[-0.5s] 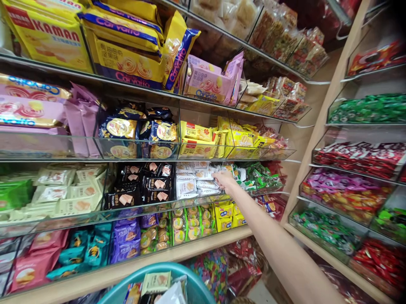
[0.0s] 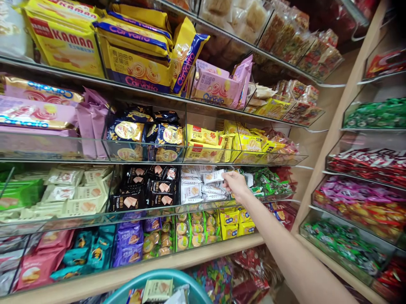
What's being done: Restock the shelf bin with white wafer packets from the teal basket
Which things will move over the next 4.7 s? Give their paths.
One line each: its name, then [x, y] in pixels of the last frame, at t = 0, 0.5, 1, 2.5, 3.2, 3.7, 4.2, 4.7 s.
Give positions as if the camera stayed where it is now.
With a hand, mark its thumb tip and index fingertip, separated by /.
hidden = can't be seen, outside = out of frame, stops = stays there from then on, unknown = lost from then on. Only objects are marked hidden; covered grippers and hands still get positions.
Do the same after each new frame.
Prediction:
white wafer packet: [214, 177] [206, 243] outside hidden hidden hidden hidden hidden
right hand: [221, 173]/[225, 175] [213, 223]/[216, 224] outside/[174, 303] outside/[122, 272] outside/[174, 264] outside/[222, 302] outside outside

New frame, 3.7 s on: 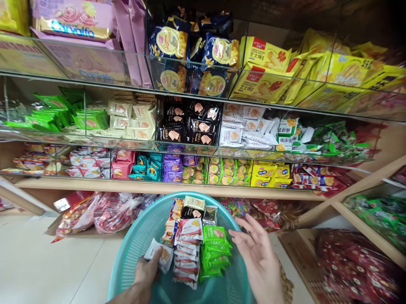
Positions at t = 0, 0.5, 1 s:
right hand: [240, 236]/[247, 216] [250, 247]/[254, 232] [253, 249]/[254, 236]

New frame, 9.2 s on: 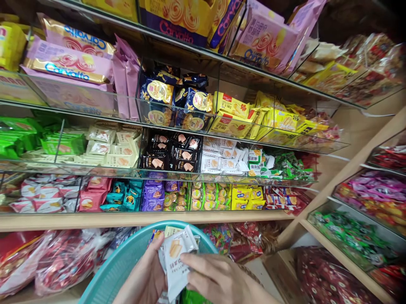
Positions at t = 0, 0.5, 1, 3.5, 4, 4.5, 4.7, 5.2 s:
second stack of white wafer packets: [178, 252] [168, 240] [173, 240] hidden hidden [181, 249] [175, 249] [177, 247]
white wafer packet: [177, 262] [173, 255] [187, 246] hidden hidden hidden hidden hidden
white wafer packet: hidden hidden hidden hidden [234, 152] [230, 178] [199, 228] [176, 247]
left hand: [169, 235]/[183, 231] [176, 240]/[169, 228] [176, 235]/[173, 226] unknown
right hand: [191, 288]/[179, 286] [191, 269]/[196, 249] unknown

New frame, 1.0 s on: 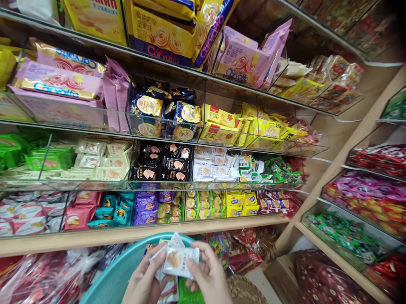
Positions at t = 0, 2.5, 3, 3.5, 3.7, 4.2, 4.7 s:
second stack of white wafer packets: [166, 255] hidden hidden [174, 265] [168, 265] stops
white wafer packet: hidden hidden [225, 160] [221, 186] [192, 240] [169, 263] hidden

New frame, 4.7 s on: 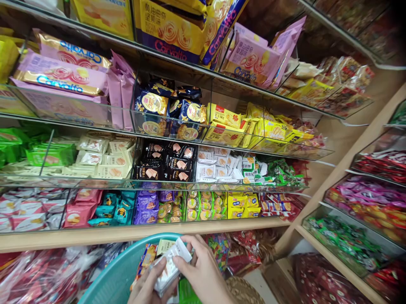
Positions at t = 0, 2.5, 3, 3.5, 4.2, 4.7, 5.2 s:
second stack of white wafer packets: [171, 265] hidden hidden hidden [164, 270] [173, 271] [172, 274]
white wafer packet: hidden [206, 158] [207, 158] [199, 205] [177, 262] [179, 269] [174, 274]
right hand: [177, 260]/[177, 244] [212, 157]/[209, 154] [213, 160]/[207, 156] [210, 221]/[199, 224] [190, 290]/[183, 289] [192, 296]/[184, 293] [187, 300]/[177, 296]

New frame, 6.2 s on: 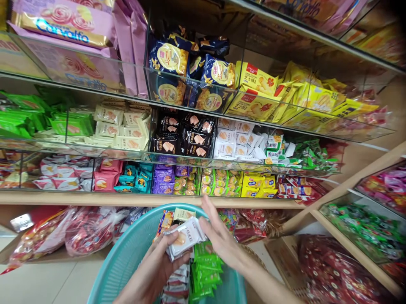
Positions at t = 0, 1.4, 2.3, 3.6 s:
second stack of white wafer packets: [185, 238] [136, 268] [147, 237] [150, 234]
left hand: [178, 230]/[182, 222] [141, 256]/[145, 237] [154, 246]/[126, 227] [128, 253]/[98, 231]
right hand: [198, 225]/[203, 196] [145, 277]/[124, 237] [139, 224]/[150, 216] [135, 236]/[158, 204]

